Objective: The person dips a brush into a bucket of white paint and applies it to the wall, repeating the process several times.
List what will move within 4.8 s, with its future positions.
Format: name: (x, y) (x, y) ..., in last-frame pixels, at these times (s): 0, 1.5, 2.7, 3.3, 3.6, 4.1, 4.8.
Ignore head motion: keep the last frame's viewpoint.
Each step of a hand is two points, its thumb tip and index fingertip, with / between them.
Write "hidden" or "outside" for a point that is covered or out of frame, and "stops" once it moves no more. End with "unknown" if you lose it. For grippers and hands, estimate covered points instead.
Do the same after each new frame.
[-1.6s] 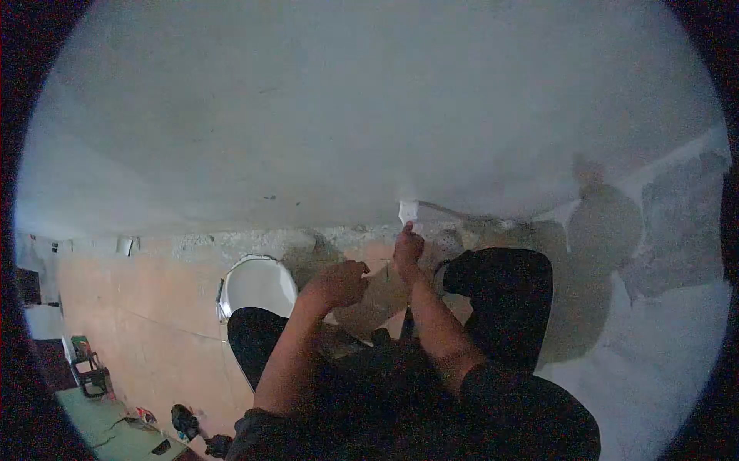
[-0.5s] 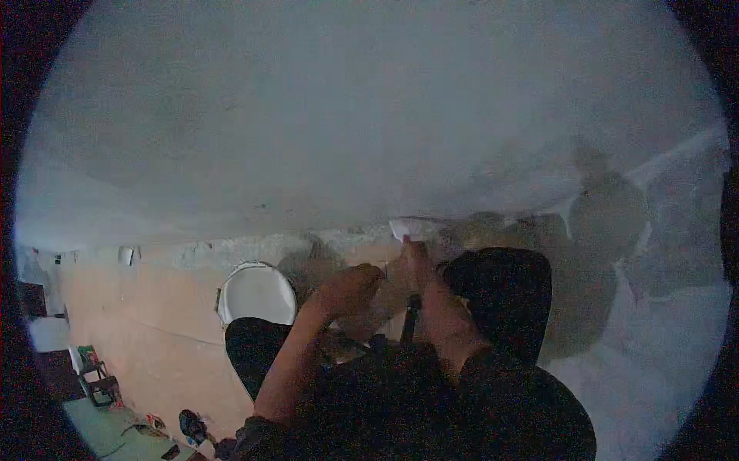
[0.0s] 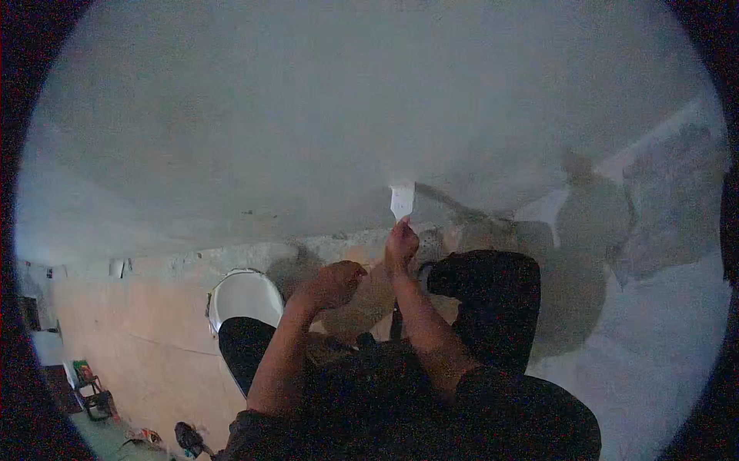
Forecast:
paintbrush with yellow handle: (402, 209) (408, 195) (394, 215) (385, 196) (376, 192) (369, 229) (347, 196)
left hand: (357, 277)/(360, 274) (361, 282)/(364, 275) (363, 333)/(370, 324) (347, 276)/(341, 273) (345, 275)/(342, 274) (349, 280)/(351, 276) (339, 286)/(337, 282)
right hand: (399, 217)/(390, 229) (410, 209)/(396, 226) (392, 222)/(389, 240) (385, 210)/(377, 228) (376, 201)/(371, 219) (374, 235)/(376, 253) (348, 209)/(344, 236)

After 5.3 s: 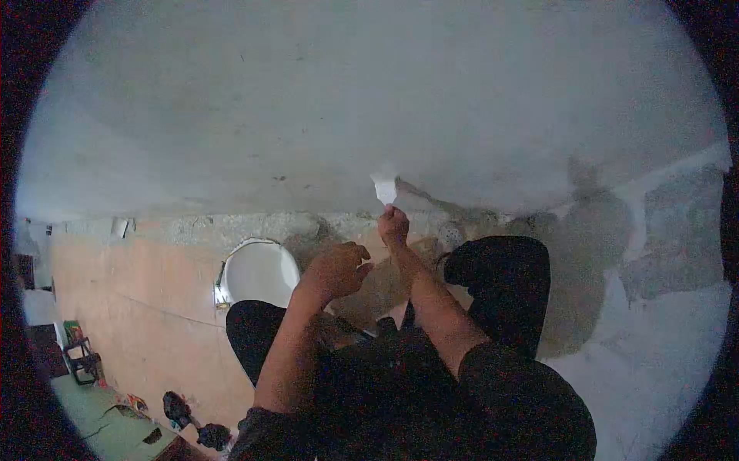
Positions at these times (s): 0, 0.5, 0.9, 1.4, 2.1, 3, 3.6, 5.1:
paintbrush with yellow handle: (387, 195) (417, 214) (439, 201) (453, 174) (424, 210) (472, 174) (319, 260) hidden
left hand: (365, 268)/(360, 261) (370, 265)/(366, 256) (392, 264)/(386, 258) (395, 282)/(395, 275) (408, 273)/(404, 268) (404, 274)/(401, 267) (260, 296)/(260, 290) (232, 291)/(233, 289)
right hand: (386, 203)/(385, 214) (410, 227)/(413, 238) (444, 205)/(436, 225) (453, 182)/(444, 191) (422, 219)/(418, 228) (476, 181)/(472, 206) (341, 279)/(345, 266) (294, 285)/(296, 284)

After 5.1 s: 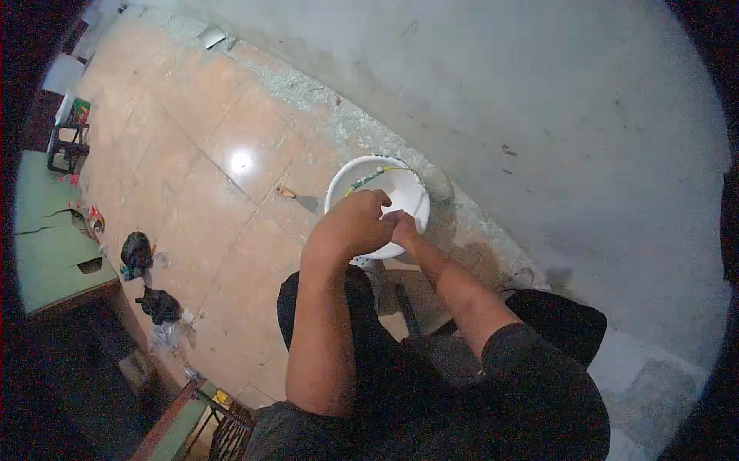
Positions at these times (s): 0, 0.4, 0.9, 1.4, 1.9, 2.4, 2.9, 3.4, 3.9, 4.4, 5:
paintbrush with yellow handle: hidden hidden (382, 238) (385, 235) (405, 234) (411, 235) (413, 233) (418, 229) (431, 233) (575, 257) (572, 262)
right hand: (382, 226)/(383, 225) (393, 234)/(391, 231) (394, 240)/(393, 237) (399, 244)/(397, 241) (420, 256)/(420, 250) (420, 258)/(424, 242) (425, 260)/(426, 249) (430, 259)/(429, 247) (439, 259)/(436, 253) (556, 287)/(555, 283) (559, 287)/(556, 284)

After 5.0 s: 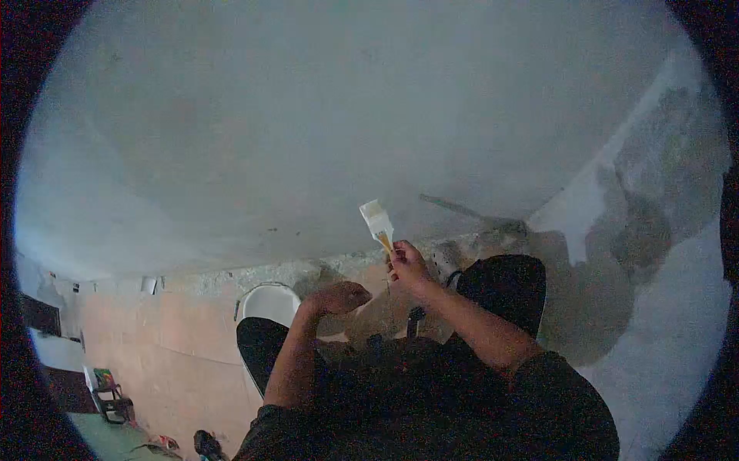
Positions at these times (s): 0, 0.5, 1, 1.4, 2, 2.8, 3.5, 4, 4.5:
paintbrush with yellow handle: (381, 229) (445, 199) (434, 220) (461, 165) (427, 228) (447, 207) (401, 210) (413, 220) (428, 220)
left hand: (370, 301)/(369, 297) (401, 295)/(400, 292) (395, 296)/(397, 292) (406, 302)/(405, 299) (403, 287)/(407, 285) (402, 295)/(405, 287) (412, 256)/(412, 248) (427, 252)/(427, 249) (429, 236)/(434, 243)
right hand: (394, 254)/(392, 254) (448, 213)/(444, 231) (438, 222)/(438, 244) (464, 184)/(459, 204) (430, 231)/(435, 239) (447, 214)/(447, 235) (406, 235)/(399, 234) (451, 242)/(453, 241) (474, 208)/(473, 213)

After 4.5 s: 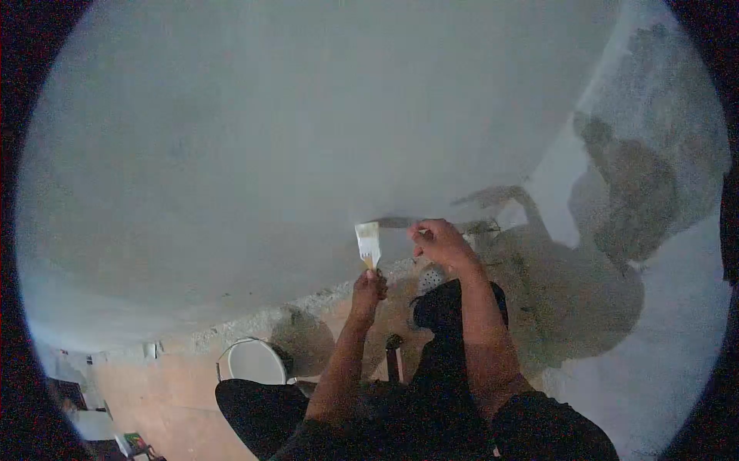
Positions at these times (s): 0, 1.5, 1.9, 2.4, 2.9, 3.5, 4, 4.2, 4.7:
paintbrush with yellow handle: (369, 252) (371, 251) (349, 246) (360, 261) (372, 267) (346, 234) (314, 260) (310, 280) (340, 244)
left hand: (373, 271)/(382, 276) (377, 265)/(382, 271) (358, 269)/(366, 278) (367, 269)/(371, 277) (380, 281)/(378, 282) (353, 255)/(359, 265) (323, 286)/(335, 299) (324, 313)/(333, 314) (310, 342)/(304, 319)
right hand: (411, 234)/(415, 236) (404, 217)/(410, 218) (408, 218)/(411, 221) (398, 211)/(403, 216) (385, 214)/(391, 218) (407, 213)/(409, 226) (324, 283)/(320, 293) (318, 302)/(317, 304) (344, 263)/(351, 254)

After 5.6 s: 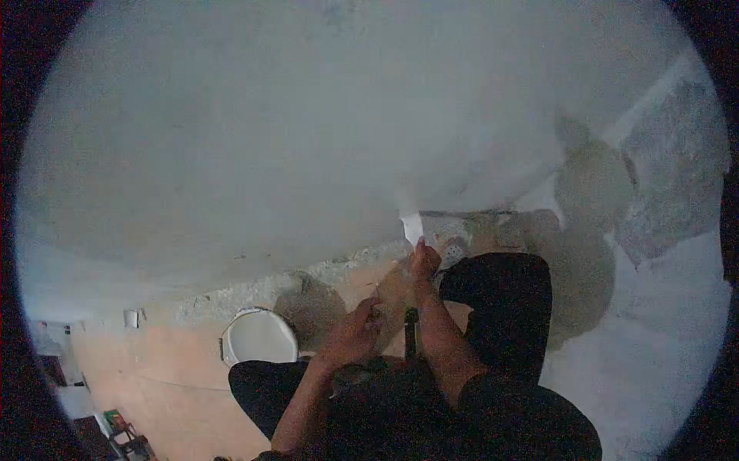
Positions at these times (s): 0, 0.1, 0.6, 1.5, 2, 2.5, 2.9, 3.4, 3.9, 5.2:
paintbrush with yellow handle: (415, 234) (420, 230) (410, 234) (407, 223) (301, 320) (283, 338) (272, 340) hidden hidden (285, 342)
left hand: (380, 328)/(376, 301) (383, 328)/(380, 301) (390, 316)/(389, 301) (348, 330)/(347, 310) (221, 375)/(215, 360) (222, 373)/(219, 362) (215, 362)/(214, 353) (215, 356)/(213, 348) (218, 357)/(215, 349) (222, 352)/(221, 344)
right hand: (416, 243)/(419, 248) (424, 239)/(420, 247) (411, 239)/(411, 253) (410, 235)/(416, 250) (310, 331)/(314, 329) (299, 345)/(299, 342) (275, 340)/(276, 333) (274, 333)/(275, 331) (287, 351)/(285, 349) (303, 355)/(297, 343)

